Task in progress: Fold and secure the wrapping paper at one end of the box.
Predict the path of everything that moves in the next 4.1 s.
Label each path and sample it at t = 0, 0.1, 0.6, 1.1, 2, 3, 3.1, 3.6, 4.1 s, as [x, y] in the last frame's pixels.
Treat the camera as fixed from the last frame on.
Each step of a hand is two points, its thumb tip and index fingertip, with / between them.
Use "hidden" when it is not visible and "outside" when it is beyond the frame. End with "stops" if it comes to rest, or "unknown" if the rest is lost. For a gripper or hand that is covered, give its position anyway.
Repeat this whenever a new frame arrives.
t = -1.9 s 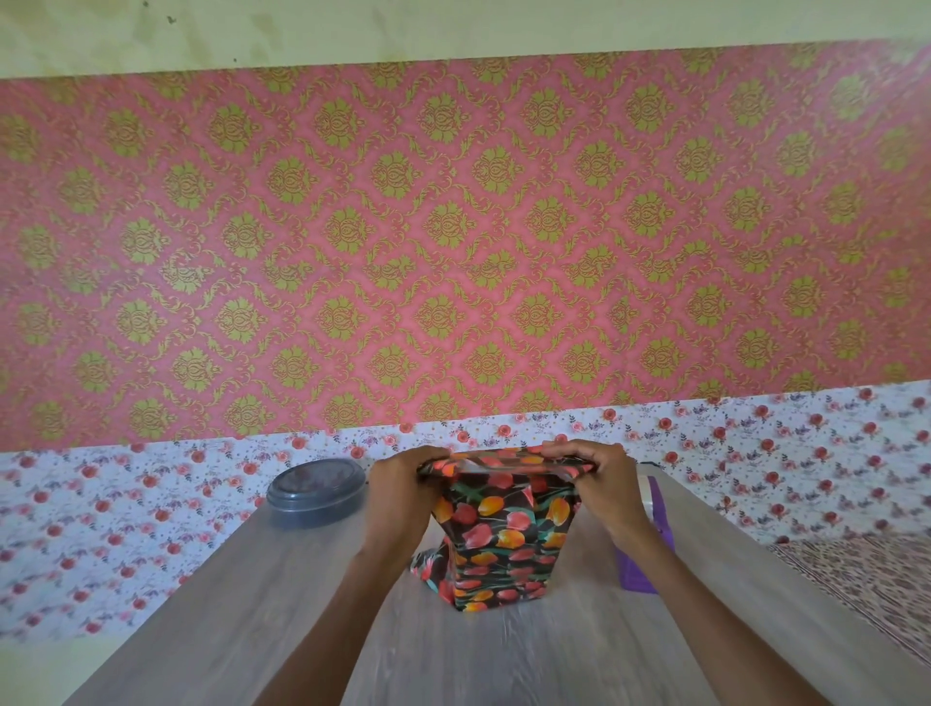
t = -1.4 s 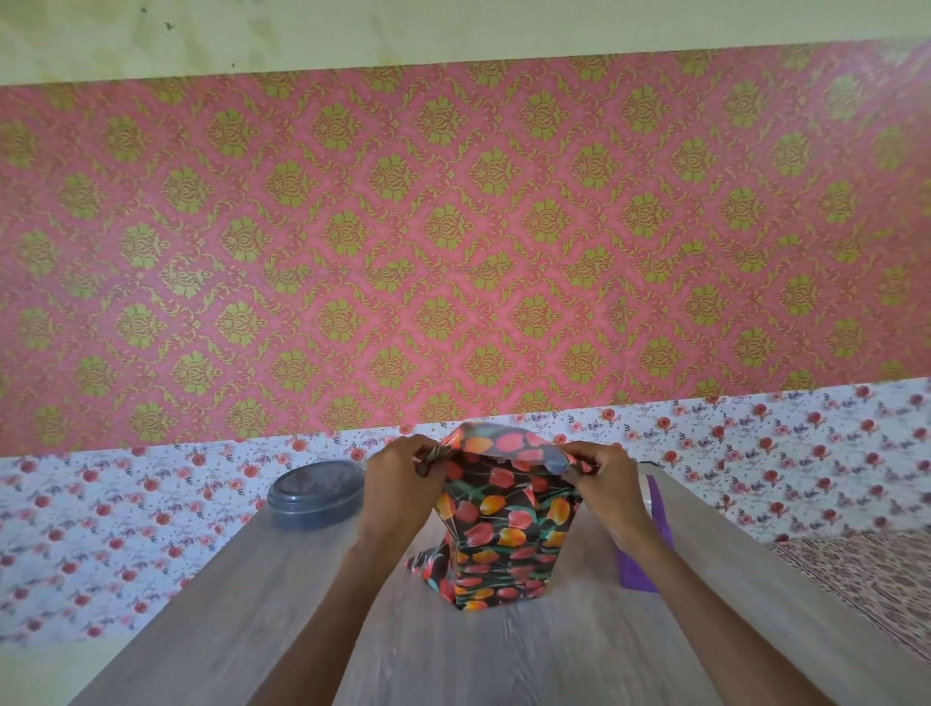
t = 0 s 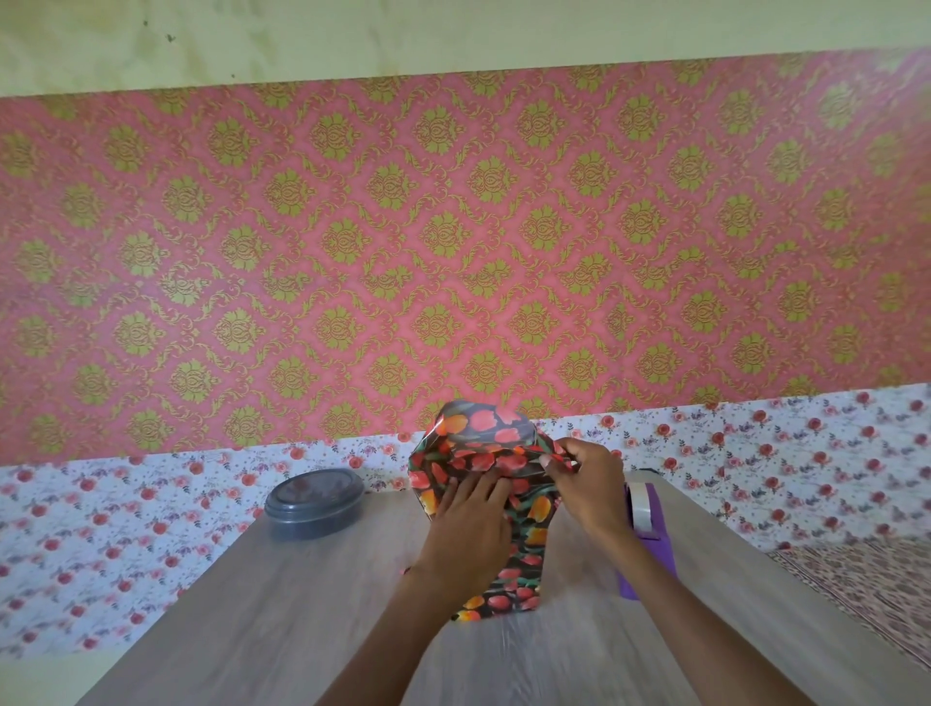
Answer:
box in tulip-print wrapping paper: [515, 524] [519, 522] [519, 530] [508, 531] [489, 535] [488, 551] stops
left hand: [503, 506]/[512, 474] [506, 501]/[511, 470] [510, 501]/[509, 465] [499, 511]/[505, 482] [418, 524]/[439, 506] [416, 500]/[418, 476] [413, 496]/[419, 476] [404, 479]/[408, 469] [395, 491]/[400, 494]
right hand: [541, 457]/[545, 454] [544, 450]/[548, 447] [546, 462]/[532, 453] [550, 498]/[532, 477] [552, 512]/[545, 496] [459, 498]/[456, 454] stops

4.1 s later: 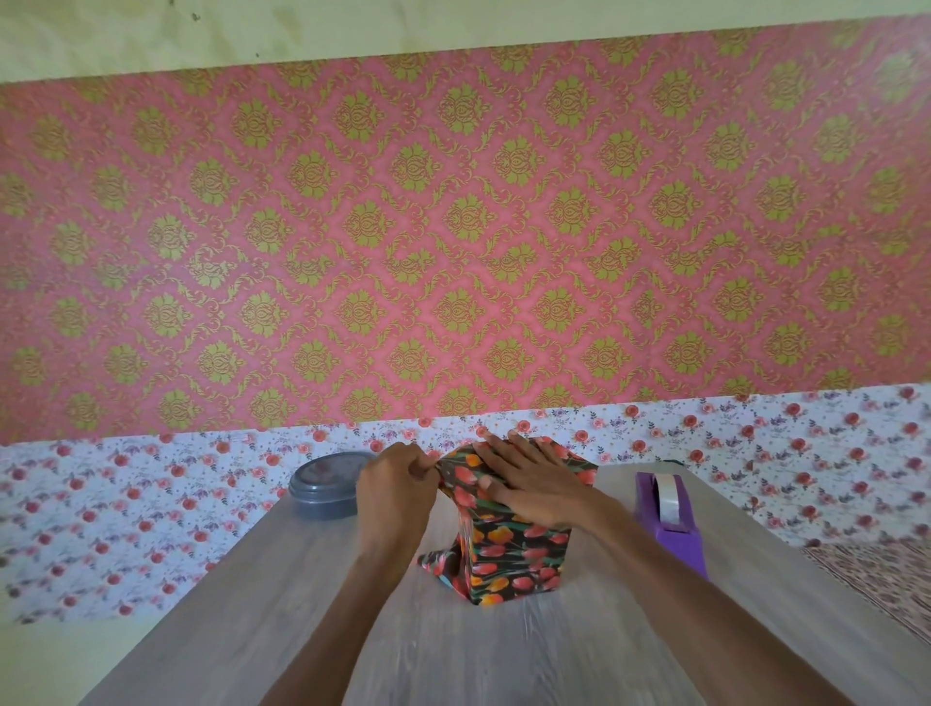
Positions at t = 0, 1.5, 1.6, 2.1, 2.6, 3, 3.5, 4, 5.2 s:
box in tulip-print wrapping paper: [511, 536] [510, 532] [510, 527] [511, 521] [513, 520] [515, 520] stops
left hand: [419, 476]/[425, 479] [451, 459]/[440, 490] [447, 465]/[440, 490] [438, 457]/[428, 464] [465, 469]/[457, 457] [470, 473]/[469, 473] [457, 461]/[460, 448] [443, 466]/[445, 462] [506, 503]/[520, 455]
right hand: [481, 478]/[478, 441] [484, 480]/[490, 421] [503, 471]/[496, 442] [572, 471]/[590, 458] [578, 467]/[575, 465] [571, 464]/[569, 455] [562, 449]/[566, 429] [571, 442]/[572, 433] [592, 490]/[569, 472]

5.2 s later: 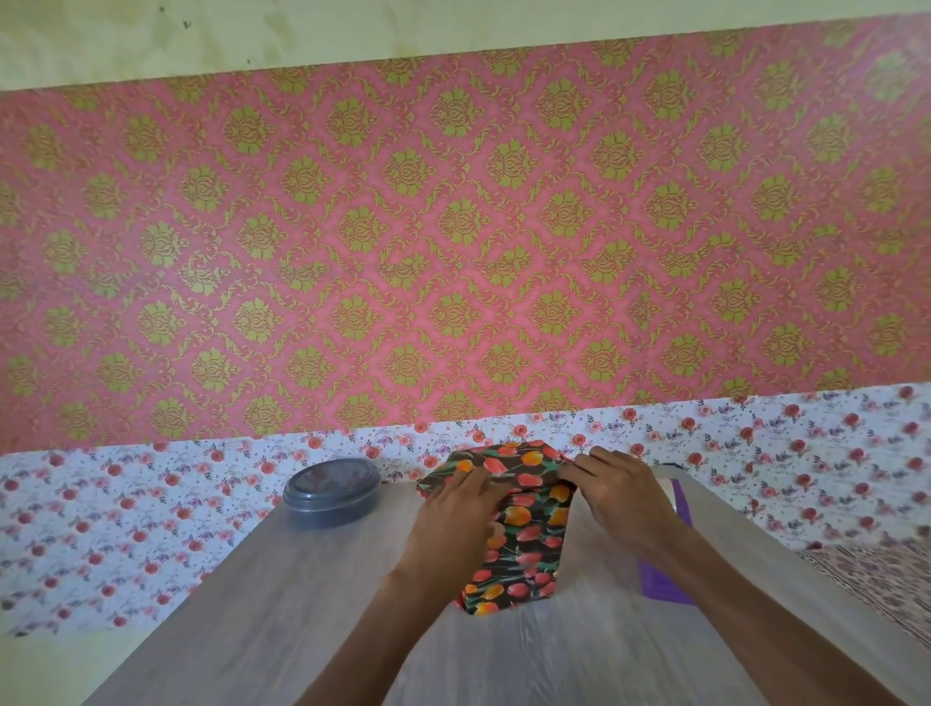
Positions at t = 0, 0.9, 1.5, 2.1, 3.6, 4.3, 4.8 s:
left hand: [499, 511]/[513, 462] [496, 536]/[511, 501] [527, 515]/[506, 496] [522, 516]/[505, 499] [452, 488]/[469, 455] [471, 478]/[489, 451] [448, 483]/[478, 462]
right hand: [588, 496]/[564, 478] [544, 492]/[524, 485] [526, 452]/[518, 446] [518, 461]/[506, 457] [552, 482]/[511, 460] [564, 465]/[513, 456] [577, 474]/[519, 461]

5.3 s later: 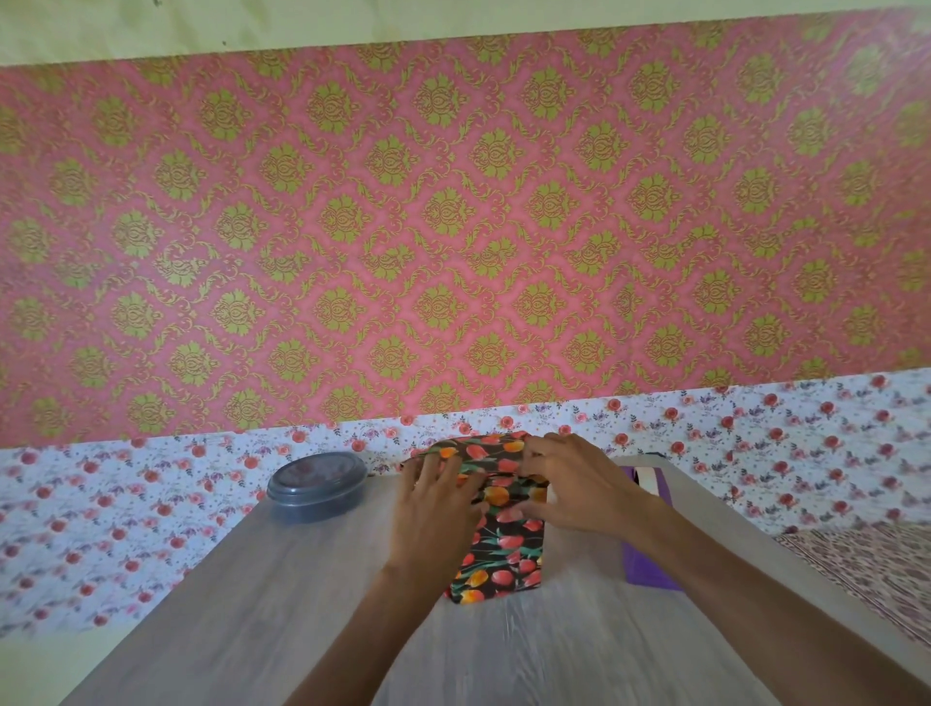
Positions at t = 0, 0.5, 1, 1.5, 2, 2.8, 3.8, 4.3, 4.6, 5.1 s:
box in tulip-print wrapping paper: [498, 521] [517, 517] [525, 515] [516, 524] [528, 528] stops
left hand: [488, 494]/[481, 458] [497, 529]/[510, 489] [507, 549]/[515, 501] [491, 489]/[485, 454] [525, 536]/[505, 462] [528, 574]/[513, 496] [528, 583]/[515, 499] stops
right hand: [504, 511]/[517, 473] [521, 517]/[525, 483] [582, 485]/[573, 477] [525, 510]/[543, 493] [563, 542]/[592, 522] [574, 598]/[583, 569] [611, 586]/[598, 565] [624, 594]/[604, 572] [637, 578]/[617, 574] [607, 576]/[603, 570]

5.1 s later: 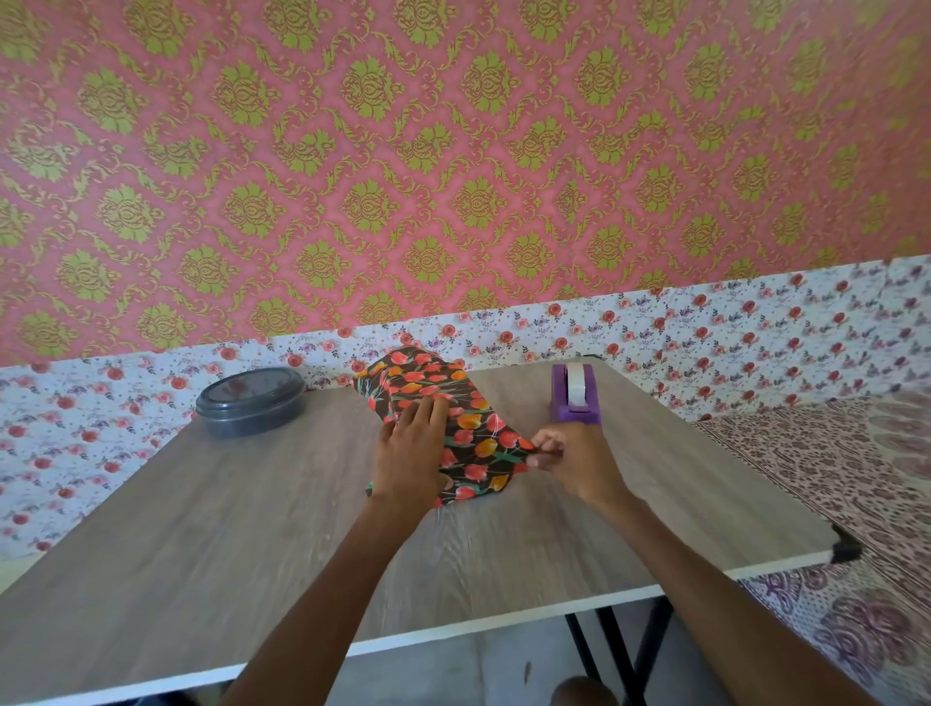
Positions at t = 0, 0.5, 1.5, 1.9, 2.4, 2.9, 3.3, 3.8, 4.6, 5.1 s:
piece of clear tape: hidden hidden hidden hidden [582, 409] [588, 405] [585, 435] [491, 473] hidden hidden
right hand: [531, 459]/[528, 454] [588, 400]/[598, 413] [584, 393]/[586, 391] [580, 400]/[583, 399] [581, 422]/[591, 428] [589, 412]/[606, 419] [584, 436]/[588, 438] [469, 481]/[507, 462] [450, 471]/[504, 444] [458, 484]/[511, 451]

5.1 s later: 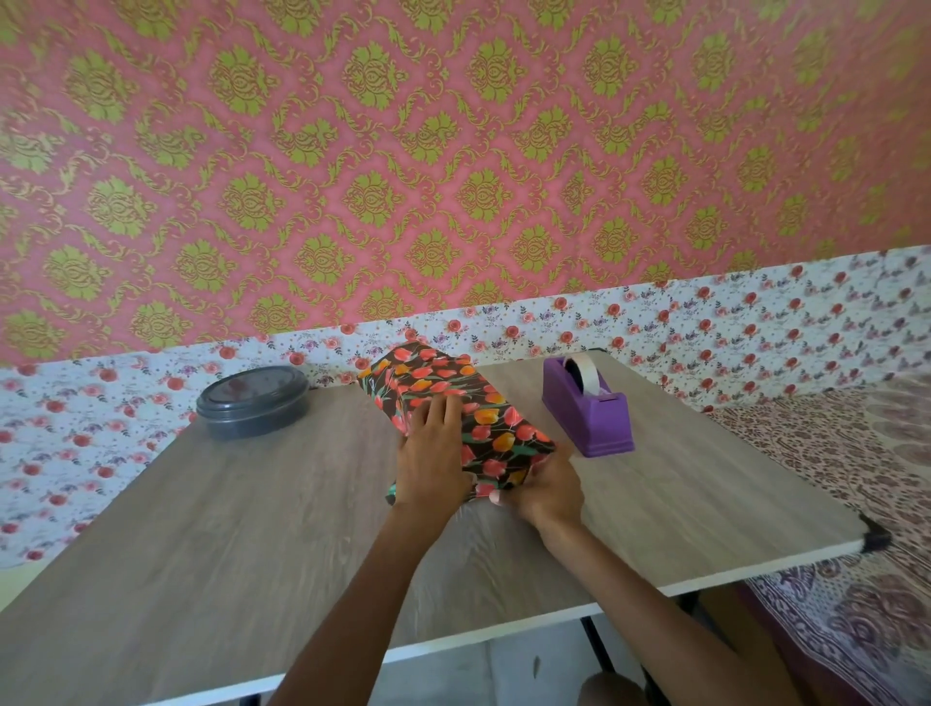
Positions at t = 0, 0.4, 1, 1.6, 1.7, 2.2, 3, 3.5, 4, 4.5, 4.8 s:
box in tulip-print wrapping paper: [465, 419] [416, 431] [411, 427] [428, 453] [427, 454] [430, 452] [422, 448] [416, 447] [440, 439] [483, 426] [487, 424]
left hand: [481, 471]/[459, 401] [435, 447]/[367, 403] [409, 386]/[400, 371] [408, 436]/[420, 414] [408, 439]/[419, 421] [428, 447]/[436, 436] [429, 490]/[438, 480] [400, 452]/[390, 421] [450, 462]/[411, 403] [496, 442]/[455, 393] [502, 440]/[457, 388]
right hand: [480, 483]/[532, 448] [451, 451]/[469, 431] [436, 385]/[451, 377] [441, 428]/[439, 416] [441, 436]/[438, 424] [452, 444]/[451, 439] [448, 451]/[455, 442] [435, 460]/[434, 422] [451, 459]/[467, 405] [495, 449]/[507, 392] [508, 446]/[517, 383]

